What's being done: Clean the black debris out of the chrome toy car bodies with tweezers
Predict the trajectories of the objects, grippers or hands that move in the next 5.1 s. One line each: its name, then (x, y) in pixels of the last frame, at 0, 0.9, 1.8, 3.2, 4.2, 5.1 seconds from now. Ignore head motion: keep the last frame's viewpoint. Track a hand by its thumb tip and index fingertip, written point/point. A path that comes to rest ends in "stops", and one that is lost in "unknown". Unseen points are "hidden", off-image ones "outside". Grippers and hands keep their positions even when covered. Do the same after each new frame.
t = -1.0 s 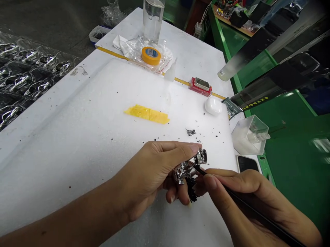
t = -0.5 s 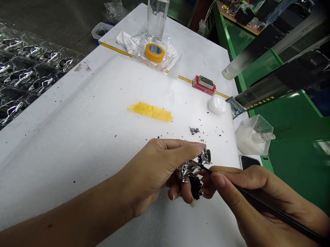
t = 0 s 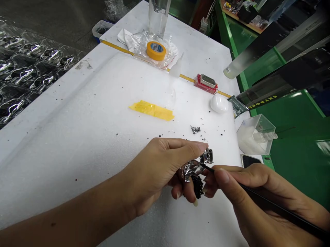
chrome toy car body: (196, 165) (199, 159) (187, 148) (216, 165) (191, 172) (237, 182)
black tweezers: (263, 200) hidden (288, 230) (309, 240) (326, 159) (183, 108)
left hand: (215, 143)/(212, 173) (205, 140)/(215, 145) (198, 126)/(195, 133) (230, 198)/(240, 198) (230, 169)/(232, 187) (247, 207)/(254, 181)

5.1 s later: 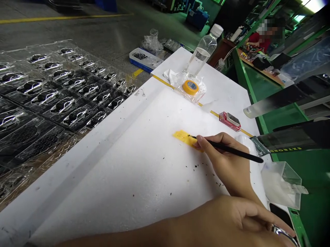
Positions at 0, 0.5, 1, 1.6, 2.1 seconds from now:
chrome toy car body: (283, 235) (268, 241) (229, 178) stops
black tweezers: (227, 148) (257, 149) outside outside outside
left hand: outside/(298, 238) outside/(278, 236) (241, 171)/(227, 156) (243, 174)/(229, 157) (242, 175)/(232, 158)
right hand: (196, 136)/(200, 142) (230, 134)/(230, 144) (279, 218)/(283, 234) (267, 217)/(273, 227) (261, 215)/(269, 223)

